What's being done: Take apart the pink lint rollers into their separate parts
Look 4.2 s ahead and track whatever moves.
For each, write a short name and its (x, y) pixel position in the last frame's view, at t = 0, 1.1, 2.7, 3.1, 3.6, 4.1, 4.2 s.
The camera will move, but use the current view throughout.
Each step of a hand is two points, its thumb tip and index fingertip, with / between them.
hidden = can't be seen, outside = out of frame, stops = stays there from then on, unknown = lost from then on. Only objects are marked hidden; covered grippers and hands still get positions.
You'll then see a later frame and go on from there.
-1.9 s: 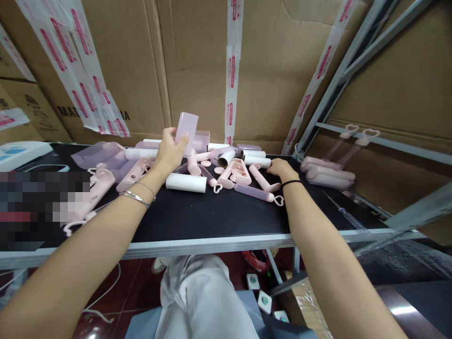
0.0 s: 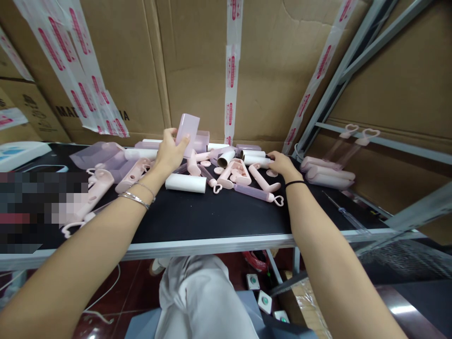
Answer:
translucent purple roller cover: (187, 132) (170, 154) stops
white lint roll: (186, 184) (188, 182) (208, 180) stops
white lint roll: hidden (257, 147) (227, 193) stops
round pink end cap: (272, 173) (272, 173) (271, 170) (212, 152) (209, 158) (208, 163) (210, 163)
left hand: (187, 136)/(178, 132) (204, 189)/(211, 174) (219, 175)/(220, 161) (219, 175)/(220, 146) stops

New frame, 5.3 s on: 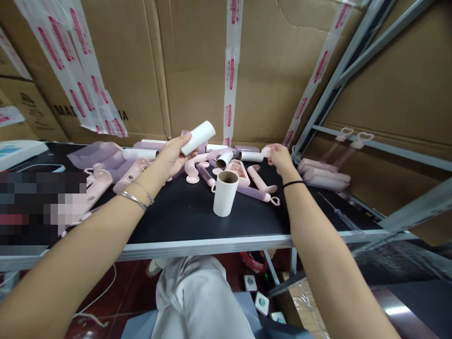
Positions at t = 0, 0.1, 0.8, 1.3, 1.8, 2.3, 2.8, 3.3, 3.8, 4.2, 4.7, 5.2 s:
white lint roll: (198, 137) (204, 143) (206, 153) (206, 146) (214, 158) (211, 158) (196, 145) (202, 162) (201, 162) (202, 162) (206, 166) (203, 161)
white lint roll: (225, 194) (225, 194) (225, 194) (225, 194) (225, 194) (225, 194) (225, 194) (269, 135) (279, 163) stops
round pink end cap: (266, 151) (254, 138) (227, 153) (217, 158) hidden hidden hidden hidden hidden hidden hidden hidden
pink roller frame: (258, 179) (258, 179) (258, 179) (258, 179) (258, 179) (258, 179) (258, 179) (258, 179) (258, 179) (258, 180) (248, 136) (205, 159)
left hand: (195, 133)/(192, 137) (200, 140)/(195, 140) (207, 145)/(197, 143) (211, 145)/(196, 132) (219, 182)/(210, 135) (217, 180)/(211, 139) (213, 156)/(196, 133) (217, 163)/(207, 150) (217, 164)/(206, 150) (217, 164)/(206, 150) (219, 164)/(210, 153) (217, 157)/(211, 141)
right hand: (267, 148)/(259, 147) (256, 136)/(252, 134) (227, 155)/(227, 149) (214, 160)/(219, 149) (212, 182)/(213, 135) (212, 179)/(210, 140) (236, 181)/(208, 148) (262, 136)/(271, 129) (274, 157)/(295, 150) (253, 175)/(254, 175) (243, 129)/(244, 133) (210, 153)/(208, 155)

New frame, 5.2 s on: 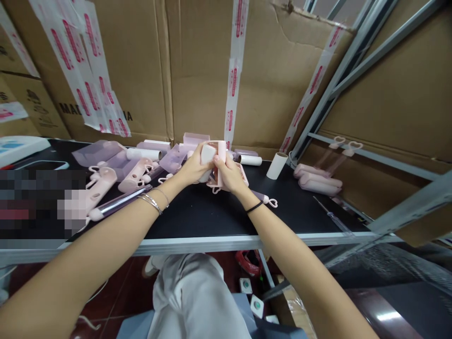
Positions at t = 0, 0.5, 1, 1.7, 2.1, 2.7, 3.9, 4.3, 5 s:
white lint roll: (206, 163) (207, 164) (208, 159) (194, 148) (190, 145) (194, 148) (196, 149) (189, 147) (189, 149)
pink roller frame: (221, 160) (221, 162) (223, 160) (206, 146) (201, 144) (205, 148) (207, 149) (199, 146) (199, 149)
purple handle with heart loop: (260, 197) (260, 197) (260, 197) (260, 197) (260, 197) (260, 197) (260, 197) (260, 197) (238, 158)
left hand: (221, 160)/(215, 144) (215, 153)/(216, 146) (217, 150)/(215, 148) (199, 135)/(200, 144) (194, 131)/(196, 141) (198, 134)/(200, 143) (197, 132)/(206, 143) (184, 127)/(198, 142) (200, 140)/(195, 144)
right hand: (215, 155)/(211, 157) (214, 155)/(212, 156) (218, 154)/(214, 157) (201, 141)/(201, 149) (193, 139)/(196, 153) (200, 146)/(202, 157) (206, 148)/(204, 155) (214, 143)/(213, 145) (234, 162)/(235, 163)

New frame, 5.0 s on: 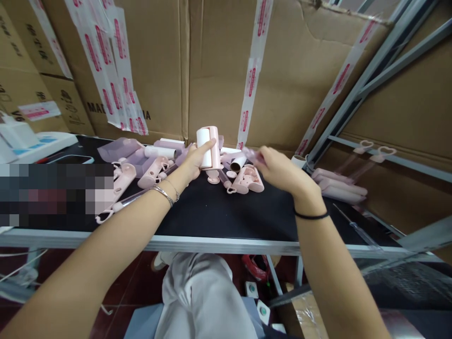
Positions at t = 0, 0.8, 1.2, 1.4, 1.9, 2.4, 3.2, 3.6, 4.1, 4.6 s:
translucent purple roller cover: (185, 157) (185, 157) (185, 157) (189, 154) (199, 150) (215, 142) (219, 139) (226, 143) (217, 139) (297, 149)
white lint roll: (204, 148) (211, 155) (213, 155) (212, 152) (226, 142) (223, 148) (224, 145) (223, 144) (214, 139) hidden
pink roller frame: (214, 148) (221, 158) (223, 158) (222, 156) (233, 148) (231, 152) (233, 151) (232, 151) (226, 138) (300, 147)
purple handle with heart loop: (256, 159) (237, 164) (239, 164) (238, 164) (249, 158) (247, 161) (250, 160) (249, 159) (250, 133) (326, 125)
left hand: (216, 139)/(210, 143) (226, 150)/(221, 150) (228, 149)/(223, 151) (218, 133)/(219, 143) (203, 169)/(192, 155) (210, 140)/(208, 138) (213, 139)/(210, 131) (218, 146)/(217, 134) (227, 148)/(200, 126) (235, 175)/(229, 143)
right hand: (250, 162)/(251, 164) (229, 167)/(231, 166) (230, 166)/(232, 165) (228, 165)/(229, 163) (240, 158)/(241, 155) (238, 161)/(237, 158) (239, 160)/(239, 156) (238, 161)/(236, 156) (257, 142)/(266, 136) (304, 142)/(310, 140)

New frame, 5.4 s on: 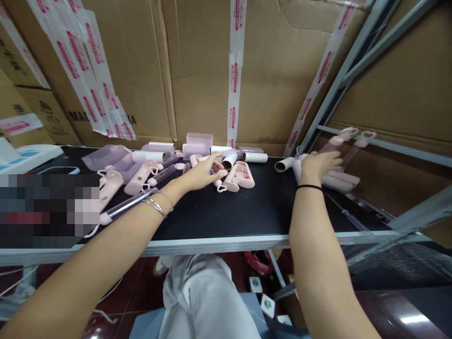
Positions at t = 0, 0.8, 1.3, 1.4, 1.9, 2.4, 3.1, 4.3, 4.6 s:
white lint roll: (285, 165) (269, 157) (273, 153) (273, 149) (232, 151) (238, 149) (231, 153) (226, 151) (224, 151)
purple handle with heart loop: (330, 146) (309, 144) stops
round pink end cap: (203, 179) (203, 179) (203, 179) (203, 179) (203, 179) (203, 179) (205, 178) (204, 158) (204, 159)
pink roller frame: (196, 163) (196, 163) (196, 163) (196, 163) (206, 160) stops
left hand: (223, 174)/(225, 155) (222, 176)/(226, 158) (219, 172)/(223, 156) (215, 169)/(220, 157) (207, 173)/(206, 172) (192, 167)/(198, 163) (207, 182)/(210, 177) (202, 147)/(211, 150) (204, 148)/(212, 151)
right hand: (315, 157)/(328, 151) (266, 169)/(266, 164) (275, 155)/(278, 149) (272, 148)/(280, 142) (228, 141)/(238, 128) (241, 135)/(249, 133) (233, 137)/(239, 137) (221, 144)/(233, 130) (219, 146)/(229, 134)

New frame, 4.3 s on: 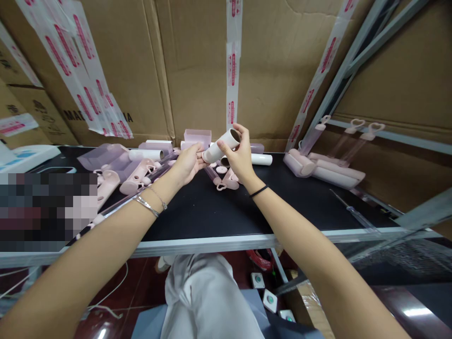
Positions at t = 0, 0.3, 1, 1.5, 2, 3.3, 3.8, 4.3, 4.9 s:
white lint roll: (221, 147) (220, 148) (199, 141) (199, 139) (197, 142) hidden (200, 174) (202, 174) (203, 173)
round pink end cap: (221, 169) (221, 169) (221, 169) (220, 169) (230, 140) hidden (198, 159) (202, 157) (205, 155)
pink roller frame: (204, 158) (204, 158) (204, 158) (204, 158) (204, 158) hidden (193, 152) (192, 156) (220, 117)
left hand: (200, 144)/(209, 147) (201, 144)/(210, 148) (188, 132)/(185, 136) (187, 129)/(184, 134) (184, 130)/(181, 135) (215, 144)/(217, 145) (193, 141)/(195, 141) (194, 169)/(191, 167) (203, 133)/(200, 136)
right hand: (219, 140)/(231, 125) (216, 142)/(227, 130) (223, 144)/(219, 138) (220, 171)/(218, 171) (225, 136)/(228, 135) unknown

